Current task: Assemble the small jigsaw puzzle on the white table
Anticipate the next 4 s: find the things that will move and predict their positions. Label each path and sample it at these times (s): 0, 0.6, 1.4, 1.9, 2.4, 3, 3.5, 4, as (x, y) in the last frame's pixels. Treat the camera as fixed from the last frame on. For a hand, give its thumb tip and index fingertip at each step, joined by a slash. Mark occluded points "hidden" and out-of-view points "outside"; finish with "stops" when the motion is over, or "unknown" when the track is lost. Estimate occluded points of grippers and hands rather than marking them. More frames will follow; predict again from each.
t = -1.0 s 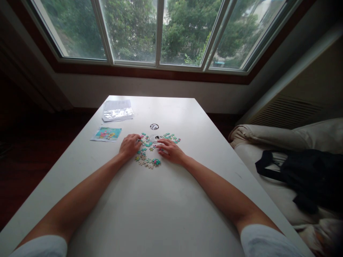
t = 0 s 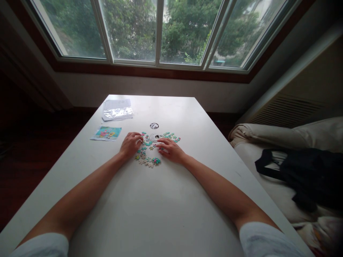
left hand: (140, 141)/(143, 142) (143, 143)/(148, 144) (150, 147)/(153, 147) (145, 141)/(147, 147) (143, 140)/(142, 148) (143, 147)/(144, 141) (145, 152)/(148, 142) (143, 147)/(147, 141)

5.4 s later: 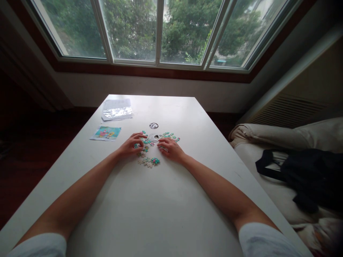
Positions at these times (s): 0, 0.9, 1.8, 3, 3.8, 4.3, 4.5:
right hand: (160, 149)/(157, 147) (155, 158)/(150, 155) (153, 158)/(151, 156) (154, 164)/(154, 158) (158, 151)/(154, 152) (160, 149)/(158, 150) (161, 154)/(161, 154)

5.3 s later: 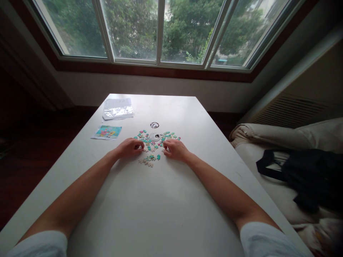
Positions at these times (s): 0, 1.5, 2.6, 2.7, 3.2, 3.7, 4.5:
left hand: (142, 150)/(143, 150) (150, 152)/(153, 150) (150, 148)/(150, 149) (149, 147)/(149, 149) (150, 150)/(150, 152) stops
right hand: (166, 151)/(166, 150) (164, 150)/(163, 148) (163, 149)/(163, 150) (162, 151)/(162, 152) (160, 153)/(159, 154) (153, 160)/(154, 158) (155, 159)/(153, 158)

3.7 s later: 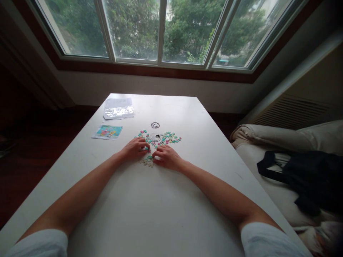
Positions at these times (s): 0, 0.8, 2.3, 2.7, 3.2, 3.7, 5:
left hand: (147, 150)/(149, 150) (148, 150)/(150, 150) (147, 156)/(147, 154) (148, 155)/(147, 153) (147, 150)/(144, 150) (143, 161)/(139, 158) (154, 156)/(150, 155)
right hand: (154, 160)/(154, 158) (155, 160)/(153, 158) (155, 163)/(153, 161) (154, 159)/(157, 160) (152, 166)/(149, 161) (155, 158)/(156, 157) (168, 139)/(167, 139)

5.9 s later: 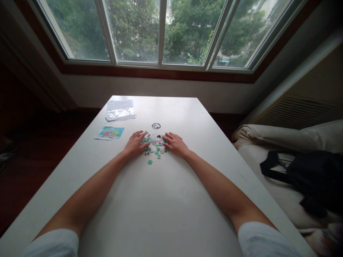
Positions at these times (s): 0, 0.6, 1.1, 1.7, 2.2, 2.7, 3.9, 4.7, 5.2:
left hand: (149, 143)/(148, 133) (150, 145)/(150, 135) (150, 144)/(150, 135) (152, 144)/(151, 134) (151, 148)/(153, 140) stops
right hand: (164, 144)/(162, 137) (165, 142)/(165, 136) (162, 147)/(160, 143) (161, 151)/(160, 141) (159, 154)/(157, 145) (161, 150)/(161, 141) (156, 159)/(155, 145) (155, 161)/(150, 150) (155, 160)/(151, 152)

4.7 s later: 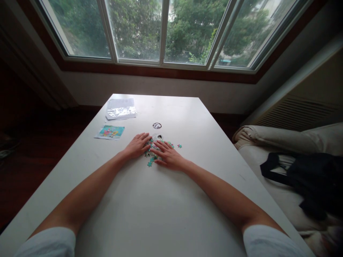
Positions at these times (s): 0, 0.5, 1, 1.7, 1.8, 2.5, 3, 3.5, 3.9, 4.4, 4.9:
left hand: (150, 146)/(152, 138) (149, 145)/(152, 138) (152, 149)/(154, 138) (155, 156)/(157, 142) (155, 156)/(157, 142) (155, 151)/(154, 139) (149, 145)/(148, 135) (142, 139)/(144, 134) stops
right hand: (155, 162)/(150, 150) (156, 160)/(152, 152) (160, 152)/(160, 142) (160, 154)/(161, 141) (161, 153)/(161, 141) (165, 146)/(163, 138) (173, 146)/(170, 138) (179, 151)/(174, 139) (181, 151)/(174, 139) (184, 149)/(177, 143) (181, 150)/(181, 148)

